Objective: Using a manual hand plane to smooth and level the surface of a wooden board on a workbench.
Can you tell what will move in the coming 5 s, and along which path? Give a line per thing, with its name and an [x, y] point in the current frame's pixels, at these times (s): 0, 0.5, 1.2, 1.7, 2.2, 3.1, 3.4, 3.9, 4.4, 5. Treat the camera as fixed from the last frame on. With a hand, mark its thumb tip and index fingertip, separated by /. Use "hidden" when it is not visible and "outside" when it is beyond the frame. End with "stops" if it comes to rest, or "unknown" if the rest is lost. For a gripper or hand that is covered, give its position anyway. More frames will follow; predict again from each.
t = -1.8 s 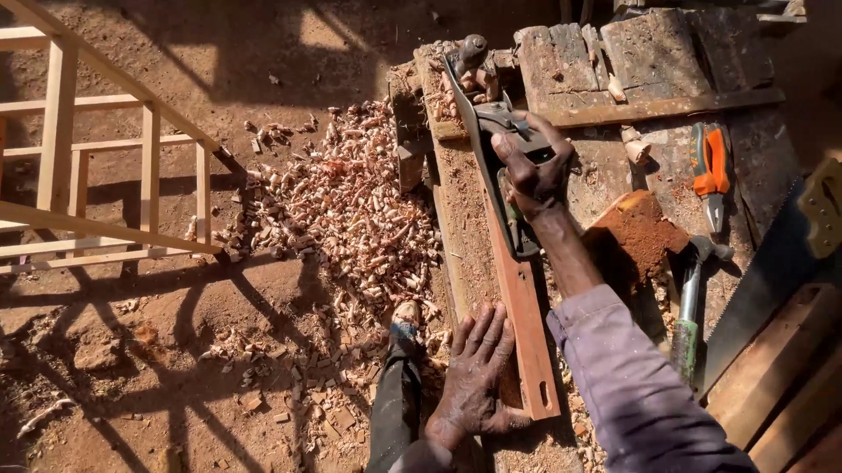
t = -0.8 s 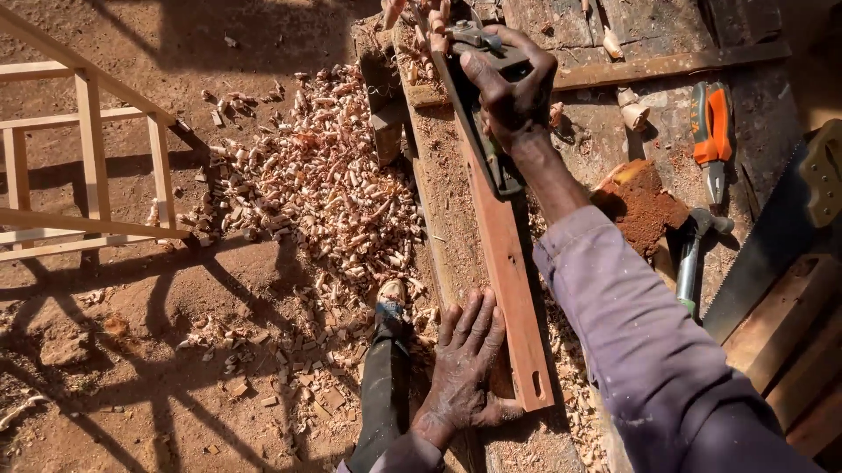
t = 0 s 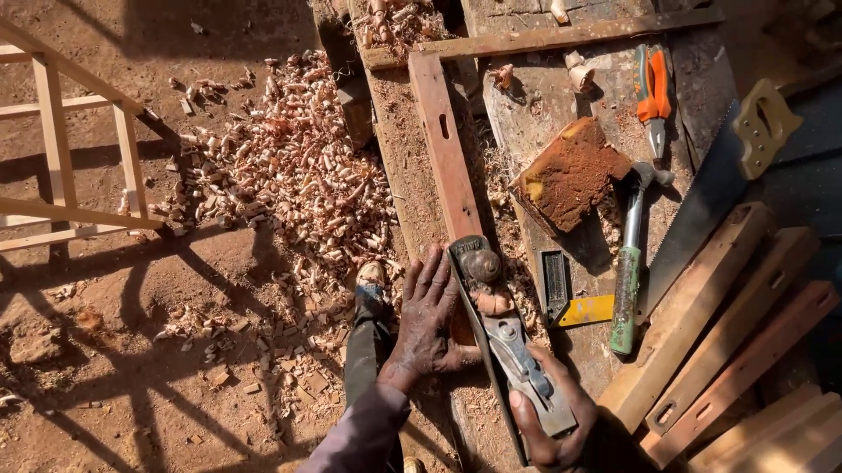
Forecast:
metal hand plane: [510, 349] [431, 17] [511, 342] [429, 24] [501, 392] [582, 237] [584, 239] [502, 372] [477, 256] [466, 298]
wooden board with mortise slots: [458, 204] [463, 199] [457, 205] [458, 200] [454, 224] [435, 215] [441, 228] [442, 210] [437, 218] [435, 216]
left hand: [482, 361]/[462, 267] [475, 344]/[458, 256] [478, 360]/[457, 264] [477, 346]/[459, 255] [466, 378]/[459, 277] [460, 325]/[420, 324] [451, 304]/[445, 337] [435, 283]/[446, 307] [430, 281]/[444, 301] [426, 285]/[449, 290]
right hand: [521, 391]/[531, 346] outside [513, 376]/[525, 339] [435, 5]/outside [510, 428]/[521, 375] [585, 246]/[598, 220] [585, 244]/[607, 219] [557, 429]/[534, 370] [499, 285]/[495, 245] [494, 335]/[490, 294]

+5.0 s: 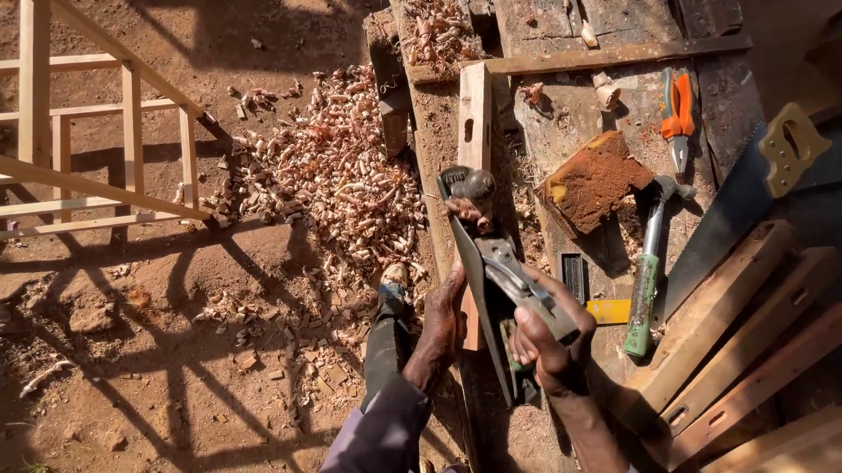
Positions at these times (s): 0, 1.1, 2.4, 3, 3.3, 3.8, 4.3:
metal hand plane: [499, 276] [495, 262] [502, 190] [498, 181] [494, 405] [501, 89] [544, 193]
left hand: [457, 273]/[479, 280] [452, 272]/[477, 274] [454, 271]/[467, 263] [452, 265]/[465, 282] [438, 287]/[444, 268] [451, 258]/[473, 278] [448, 268]/[474, 275]
right hand: [523, 309]/[521, 274] [517, 296]/[519, 257] [523, 206]/[525, 177] [515, 199]/[516, 168] [530, 418]/[521, 417] [526, 93]/[530, 67] [564, 194]/[570, 172]

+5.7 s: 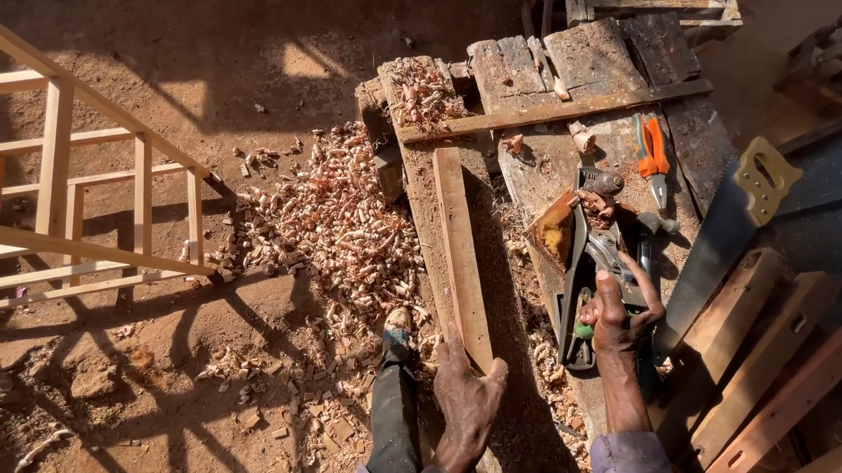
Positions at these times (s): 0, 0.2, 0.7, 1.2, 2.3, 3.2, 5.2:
metal hand plane: [595, 263] [594, 264] [595, 260] [600, 264] [466, 182] [513, 351] hidden
wooden board with mortise slots: [462, 260] [461, 243] [466, 236] [471, 256] [470, 253] [467, 244] [439, 203]
left hand: [499, 356]/[449, 321] [496, 331]/[452, 301] [517, 322]/[459, 287] [483, 353]/[466, 300] [471, 336]/[470, 293] [490, 356]/[470, 292] [434, 200]/[413, 211]
right hand: [603, 272]/[613, 252] [601, 272]/[614, 251] [603, 272]/[613, 251] [597, 281]/[618, 254] [479, 183]/[478, 166] [526, 381]/[530, 341] unknown

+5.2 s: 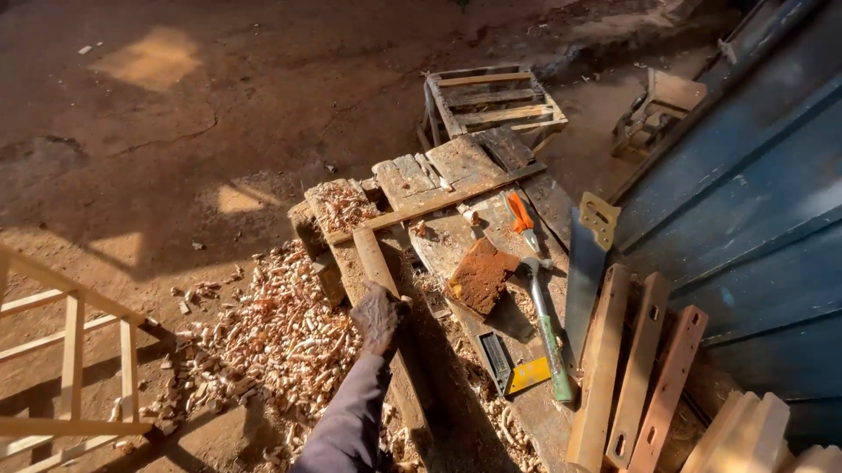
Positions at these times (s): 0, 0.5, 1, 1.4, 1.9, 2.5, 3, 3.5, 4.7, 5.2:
metal hand plane: hidden outside outside [384, 248] [411, 332] [385, 270] [375, 270] [362, 229] [372, 250] [445, 376]
wooden board with mortise slots: [382, 282] [397, 314] [404, 312] [405, 307] [395, 318] [389, 308] [400, 316] [399, 309] [395, 310] [395, 295]
left hand: [377, 281]/[362, 295] [453, 445]/[400, 369] [448, 388]/[409, 351] [433, 372]/[410, 341] [429, 388]/[415, 346] [424, 382]/[406, 328] [421, 381]/[413, 342] [417, 379]/[407, 340] [406, 377]/[408, 340] [411, 371]/[412, 340]

